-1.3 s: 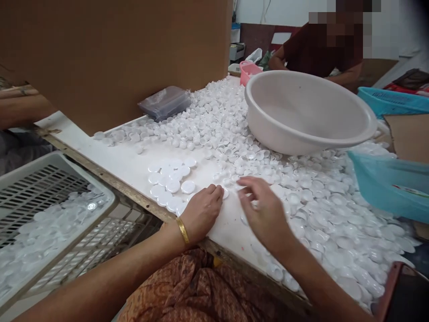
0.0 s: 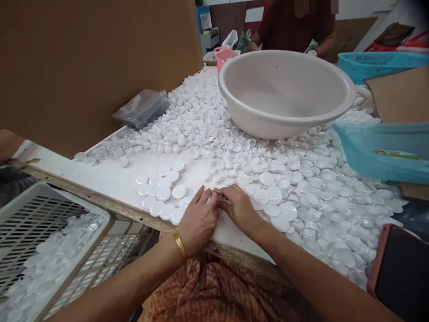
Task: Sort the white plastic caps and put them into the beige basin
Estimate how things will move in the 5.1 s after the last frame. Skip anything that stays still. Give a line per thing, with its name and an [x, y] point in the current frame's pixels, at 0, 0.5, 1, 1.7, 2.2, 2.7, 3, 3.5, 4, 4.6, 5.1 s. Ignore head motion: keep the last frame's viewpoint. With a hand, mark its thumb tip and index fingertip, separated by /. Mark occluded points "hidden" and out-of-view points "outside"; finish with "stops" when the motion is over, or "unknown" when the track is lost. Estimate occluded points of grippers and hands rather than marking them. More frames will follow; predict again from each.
white plastic cap: hidden hidden hidden [254, 181] [222, 191] [223, 205] [222, 204] [217, 212] [196, 213] hidden hidden
white plastic cap: hidden hidden hidden hidden hidden hidden hidden hidden hidden [218, 186] [225, 199]
left hand: [217, 211]/[219, 203] [195, 212]/[204, 203] [250, 203]/[246, 197] [254, 193]/[252, 195] [212, 187]/[213, 194] [223, 203]/[219, 206] [225, 203]/[221, 202] [214, 208]/[212, 201] [237, 196]/[238, 196] [203, 188]/[205, 190] [221, 211]/[226, 203]
right hand: [216, 201]/[213, 194] [244, 184]/[237, 178] [253, 185]/[250, 188] [259, 175]/[255, 174] [224, 197]/[223, 190] [224, 211]/[225, 204] [228, 206]/[225, 201] [235, 192]/[233, 189] [247, 184]/[242, 185] [217, 190]/[219, 186] [225, 205]/[230, 203]

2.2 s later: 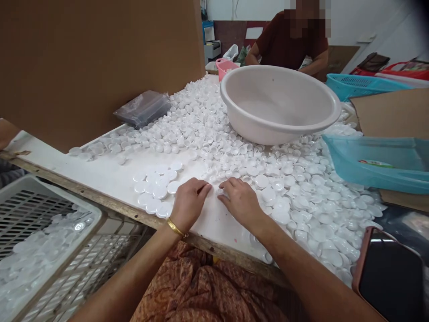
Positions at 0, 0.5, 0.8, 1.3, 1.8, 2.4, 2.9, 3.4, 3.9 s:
white plastic cap: [220, 191] [220, 204] [219, 202] [214, 211] [193, 211] hidden hidden hidden hidden
white plastic cap: hidden hidden hidden hidden hidden [216, 185] [222, 198] [223, 194] [196, 202]
left hand: [210, 185]/[211, 192] [221, 201]/[217, 204] [223, 201]/[219, 200] [212, 206]/[210, 199] [234, 195]/[235, 195] [201, 185]/[203, 188] [218, 209]/[223, 201] [217, 208]/[226, 201] [207, 205]/[208, 204]
right hand: [221, 196]/[221, 189] [221, 209]/[222, 203] [225, 204]/[222, 199] [233, 191]/[231, 188] [244, 184]/[240, 185] [215, 189]/[217, 185] [222, 204]/[227, 202] [229, 198]/[223, 193] [232, 191]/[226, 182]

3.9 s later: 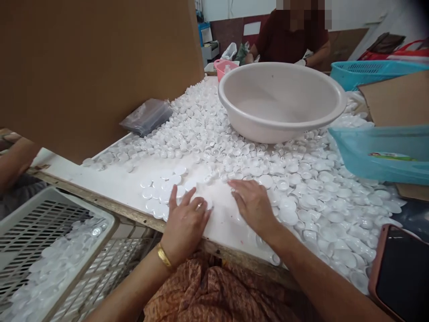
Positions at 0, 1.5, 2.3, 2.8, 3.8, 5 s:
white plastic cap: hidden [226, 191] [224, 191] [226, 189] [228, 189] [205, 190]
left hand: [210, 208]/[212, 207] [223, 187]/[217, 198] [224, 187]/[218, 197] [223, 195]/[225, 189] [224, 193]/[228, 185] [210, 193]/[210, 188]
right hand: [235, 192]/[229, 184] [233, 192]/[228, 187] [231, 204]/[223, 194] [236, 195]/[229, 186] [231, 194]/[236, 184] [245, 186]/[243, 179]

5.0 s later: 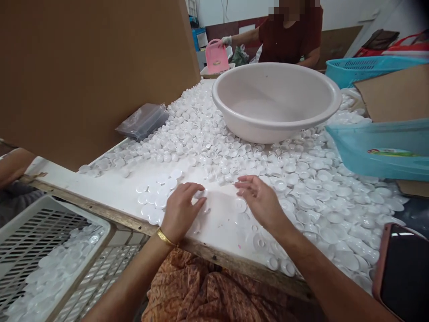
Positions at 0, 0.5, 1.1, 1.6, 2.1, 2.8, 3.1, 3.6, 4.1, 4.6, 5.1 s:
white plastic cap: [240, 205] [238, 203] [231, 193] [227, 195] [227, 194] [229, 193] [230, 195] [206, 208] hidden hidden hidden
left hand: [205, 197]/[205, 192] [217, 182]/[217, 177] [231, 192]/[231, 188] [225, 202]/[229, 199] [223, 205]/[227, 199] [224, 200]/[229, 194] [225, 198]/[229, 197] [208, 214]/[211, 215] [216, 184]/[215, 186] [230, 182]/[229, 175] [220, 190]/[218, 191]
right hand: [240, 189]/[238, 181] [237, 207]/[234, 200] [234, 191]/[232, 190] [229, 201]/[229, 196] [231, 200]/[228, 191] [232, 200]/[229, 183] [233, 199]/[228, 191] [257, 181]/[249, 176] [251, 199]/[250, 193] [251, 195]/[248, 190] [249, 196]/[250, 191]

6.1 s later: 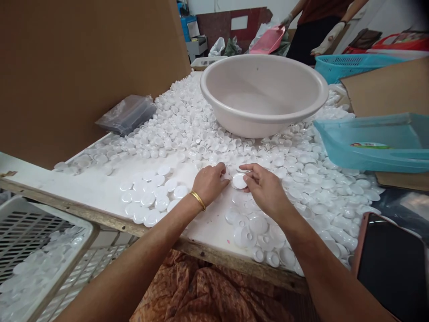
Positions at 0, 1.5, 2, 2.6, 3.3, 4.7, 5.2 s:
white plastic cap: [239, 181] [217, 199] [217, 198] [215, 201] [206, 203] hidden hidden
left hand: [226, 180]/[224, 175] [215, 209]/[219, 202] [211, 212]/[216, 209] [206, 211]/[217, 200] [204, 207]/[208, 197] [192, 183]/[186, 192] [216, 197]/[218, 198]
right hand: [246, 176]/[240, 168] [219, 204]/[213, 179] [223, 200]/[215, 190] [219, 198]/[216, 197] [211, 207]/[203, 194] [244, 174]/[240, 164] [242, 197]/[244, 192]

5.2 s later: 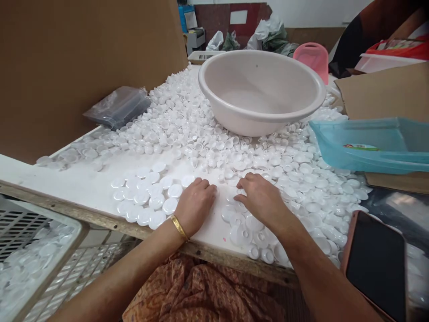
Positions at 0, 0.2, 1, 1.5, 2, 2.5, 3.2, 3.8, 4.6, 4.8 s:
white plastic cap: hidden hidden [218, 194] [216, 193] [214, 195] [212, 195] [185, 192] hidden hidden hidden
left hand: [213, 195]/[215, 196] [213, 197]/[216, 188] [212, 191]/[216, 187] [211, 190]/[214, 187] [211, 192]/[213, 195] [211, 206]/[213, 203] [187, 200]/[190, 195] [215, 201]/[210, 200] [206, 198]/[203, 196] [209, 195]/[208, 194]
right hand: [239, 196]/[240, 190] [236, 198]/[238, 191] [220, 190]/[220, 189] [217, 189]/[216, 186] [214, 191]/[213, 189] [215, 193]/[214, 191] [239, 177]/[234, 171] [230, 190]/[224, 185] [218, 200]/[216, 191] [215, 206]/[216, 199]

